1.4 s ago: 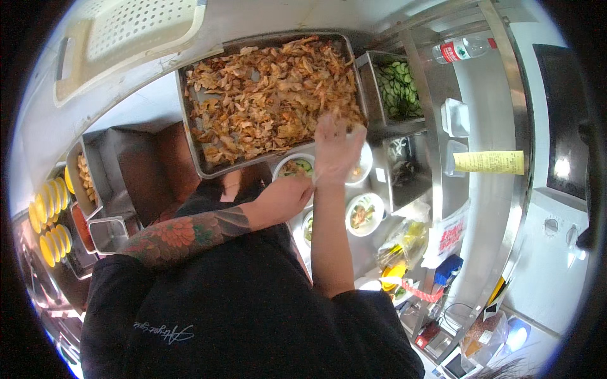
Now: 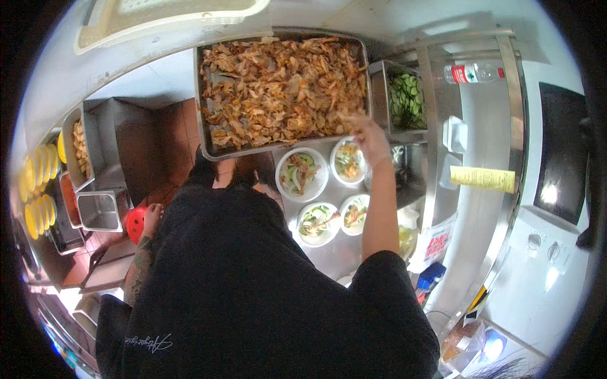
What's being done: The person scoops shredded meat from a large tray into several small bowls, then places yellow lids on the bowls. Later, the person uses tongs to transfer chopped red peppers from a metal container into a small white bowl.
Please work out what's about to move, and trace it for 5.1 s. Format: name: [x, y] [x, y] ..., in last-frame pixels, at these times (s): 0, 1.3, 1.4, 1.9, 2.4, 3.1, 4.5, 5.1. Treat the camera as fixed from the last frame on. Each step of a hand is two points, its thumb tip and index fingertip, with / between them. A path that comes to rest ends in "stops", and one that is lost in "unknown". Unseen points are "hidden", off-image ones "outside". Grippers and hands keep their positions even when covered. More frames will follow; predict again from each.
handful of shredded meat: [353, 122] [350, 160] [350, 159] [349, 157] [347, 161] [347, 161] hidden hidden
handful of shredded meat: hidden hidden hidden hidden [348, 113] [376, 125] [309, 86] [353, 155]
left hand: [158, 205]/[161, 207] [160, 191]/[161, 194] [160, 193]/[162, 196] [161, 195]/[162, 198] [158, 203]/[161, 207] [156, 203]/[157, 205] [163, 195]/[164, 198] [160, 201]/[159, 201]
right hand: [354, 120]/[354, 117] [349, 157]/[345, 156] [349, 158]/[345, 156] [343, 164]/[348, 154] [345, 116]/[351, 110] [373, 126]/[371, 121] [307, 87]/[311, 79] [352, 158]/[352, 154]

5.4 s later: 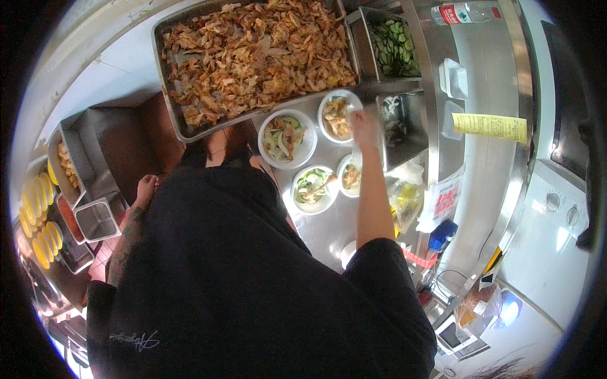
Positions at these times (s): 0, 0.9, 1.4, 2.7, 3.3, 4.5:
handful of shredded meat: hidden [291, 45] [295, 43] [343, 113] [337, 113] [337, 113]
left hand: [154, 176]/[157, 179] [156, 191]/[158, 194] [160, 201]/[163, 202] [155, 171]/[158, 175] [156, 172]/[158, 177] [155, 180]/[158, 184]
right hand: [350, 115]/[353, 111] [296, 59]/[294, 51] [298, 45]/[300, 41] [344, 111]/[345, 107] [356, 109]/[355, 109] [316, 98]/[319, 104]

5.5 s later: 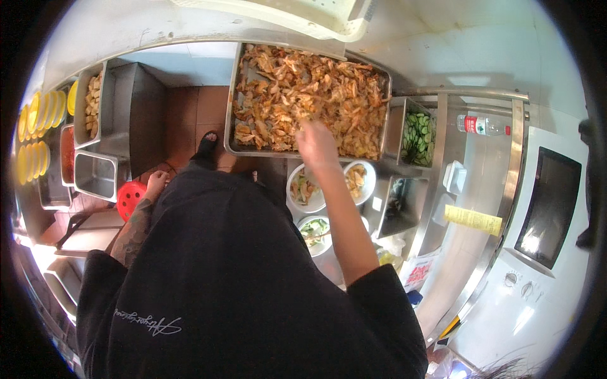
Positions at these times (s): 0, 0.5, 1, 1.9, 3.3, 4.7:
handful of shredded meat: [305, 123] [285, 96] [270, 119] [336, 179] [326, 196] [307, 187]
left hand: [166, 172]/[167, 175] [166, 184]/[168, 186] [168, 177]/[170, 180] [170, 167]/[170, 171] [179, 155]/[178, 158] [174, 164]/[174, 169]
right hand: [302, 134]/[305, 122] [290, 100]/[290, 97] [267, 124]/[272, 123] [331, 174]/[328, 175] [326, 192]/[324, 188] [308, 151]/[312, 148]

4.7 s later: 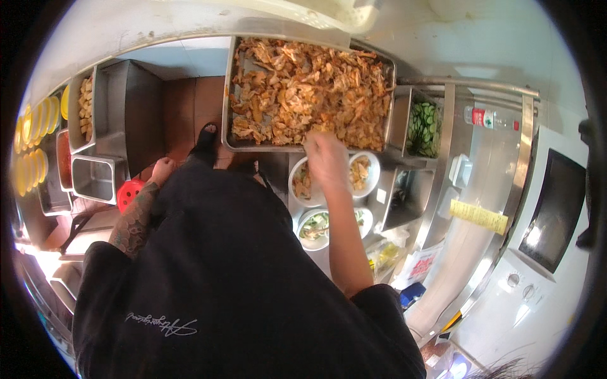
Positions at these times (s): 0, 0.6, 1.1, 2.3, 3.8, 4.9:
handful of shredded meat: hidden [279, 78] [278, 72] [330, 116] [353, 228] hidden
left hand: [172, 160]/[174, 165] [168, 188]/[171, 191] [172, 186]/[175, 189] [176, 153]/[177, 157] [182, 139]/[182, 143] [162, 196]/[165, 198]
right hand: [309, 144]/[314, 141] [281, 78]/[279, 79] [277, 70]/[275, 63] [324, 119]/[325, 124] [361, 223]/[361, 219] [277, 63]/[275, 72]

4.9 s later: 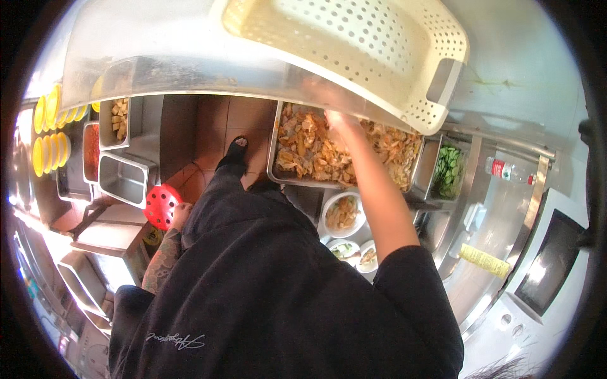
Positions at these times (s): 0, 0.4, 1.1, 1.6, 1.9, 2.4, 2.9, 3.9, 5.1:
handful of shredded meat: [329, 118] [372, 154] [374, 259] stops
left hand: [189, 204]/[191, 206] [191, 184]/[191, 186] [220, 151]/[219, 153] [216, 153]/[214, 155] [215, 154]/[213, 156] [216, 153]/[214, 156] [216, 155]/[214, 157] [213, 157]/[211, 159] [215, 163]/[213, 166]
right hand: [324, 99]/[320, 106] [361, 145]/[363, 133] [370, 256]/[365, 258] [373, 248]/[367, 247] [365, 248]/[362, 249] [377, 247]/[369, 247] [370, 250]/[372, 245] [378, 256]/[377, 255] [373, 252]/[366, 255]

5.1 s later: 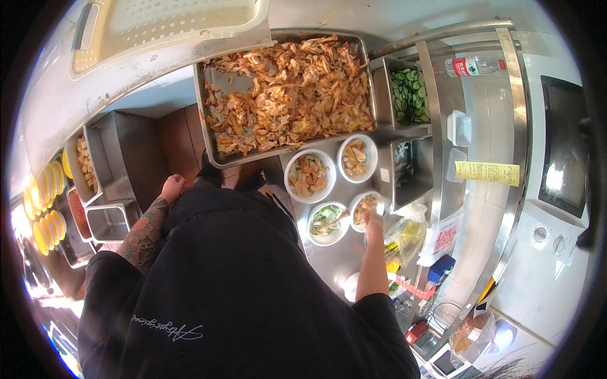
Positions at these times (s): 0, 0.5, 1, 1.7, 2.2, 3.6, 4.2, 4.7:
handful of shredded meat: hidden hidden [256, 89] [249, 91] [254, 94] [367, 215] [366, 210] [366, 210]
left hand: [184, 179]/[184, 182] [176, 192]/[179, 195] [177, 213]/[181, 214] [182, 211]/[185, 213] [180, 210]/[184, 211] [178, 158]/[180, 162] [177, 161]/[178, 164] [182, 163]/[182, 166]
right hand: [371, 207]/[366, 213] [298, 138]/[299, 133] [256, 77]/[262, 91] [244, 80]/[248, 77] [258, 91]/[263, 91] [369, 212]/[369, 211] [346, 216]/[345, 215] [328, 215]/[328, 219]

